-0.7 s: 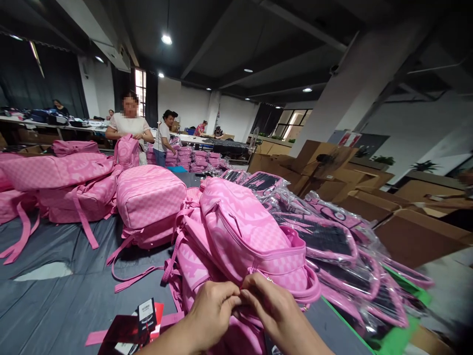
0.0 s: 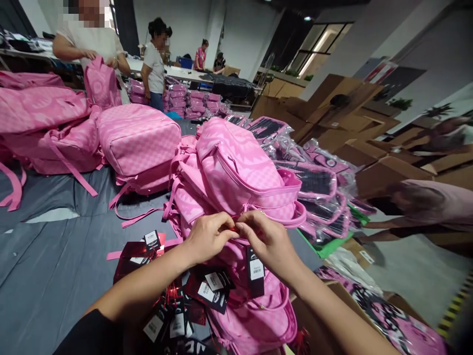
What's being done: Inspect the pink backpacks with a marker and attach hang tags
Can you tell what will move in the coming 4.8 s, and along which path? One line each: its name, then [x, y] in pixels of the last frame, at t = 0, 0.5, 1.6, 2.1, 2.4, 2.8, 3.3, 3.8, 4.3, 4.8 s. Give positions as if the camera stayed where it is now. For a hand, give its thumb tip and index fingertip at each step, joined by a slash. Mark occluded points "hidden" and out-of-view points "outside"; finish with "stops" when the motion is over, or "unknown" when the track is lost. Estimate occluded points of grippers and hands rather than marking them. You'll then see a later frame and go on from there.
bunch of black and red hang tags: [159, 291] [159, 291] [159, 291] [151, 290] [151, 285] [150, 289] [144, 302] [150, 311] [168, 312] [151, 327]
red and black hang tag with string: [235, 232] [235, 228] hidden [219, 230] stops
left hand: [234, 229]/[238, 230] [234, 225]/[235, 227] [235, 228]/[239, 231] [172, 254]/[172, 256] [178, 268]/[175, 267] [171, 271]/[171, 272] [162, 278]/[168, 263] [163, 285]/[172, 272] [165, 278]/[172, 270] [162, 272]/[167, 277]
right hand: [243, 222]/[240, 225] [242, 222]/[241, 224] [241, 222]/[239, 226] [248, 252]/[241, 239] [239, 286]/[230, 276] [181, 278]/[177, 275] [159, 275]/[165, 272] [165, 277]/[166, 279] [166, 272]/[168, 275] [158, 272]/[158, 270]

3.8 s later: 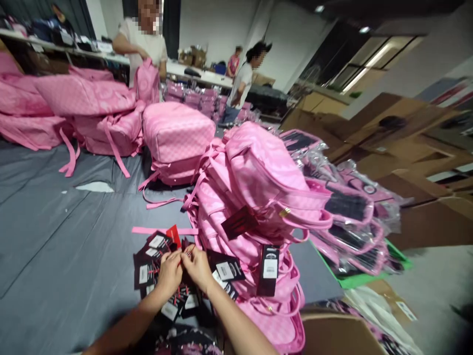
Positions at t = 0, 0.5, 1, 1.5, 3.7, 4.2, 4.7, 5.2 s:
bunch of black and red hang tags: [170, 276] [187, 281] [172, 285] [157, 285] [203, 299] [203, 297] [186, 265] [148, 258]
left hand: [180, 262]/[188, 253] [184, 254]/[190, 250] [182, 248]/[185, 254] [172, 252]/[177, 256] unknown
right hand: [184, 253]/[185, 255] [188, 247]/[189, 250] [181, 245]/[181, 244] [170, 247]/[169, 247] [196, 277]/[203, 271] [196, 274]/[200, 272] [190, 270]/[188, 267] [168, 262]/[166, 264]

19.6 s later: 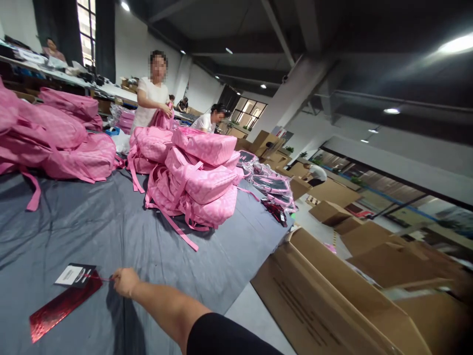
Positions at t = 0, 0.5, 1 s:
red foil hang tag with black label: [68, 298] [102, 300] [118, 282]
right hand: [117, 285]/[110, 284] [141, 292]/[136, 293] [147, 302]/[141, 304]

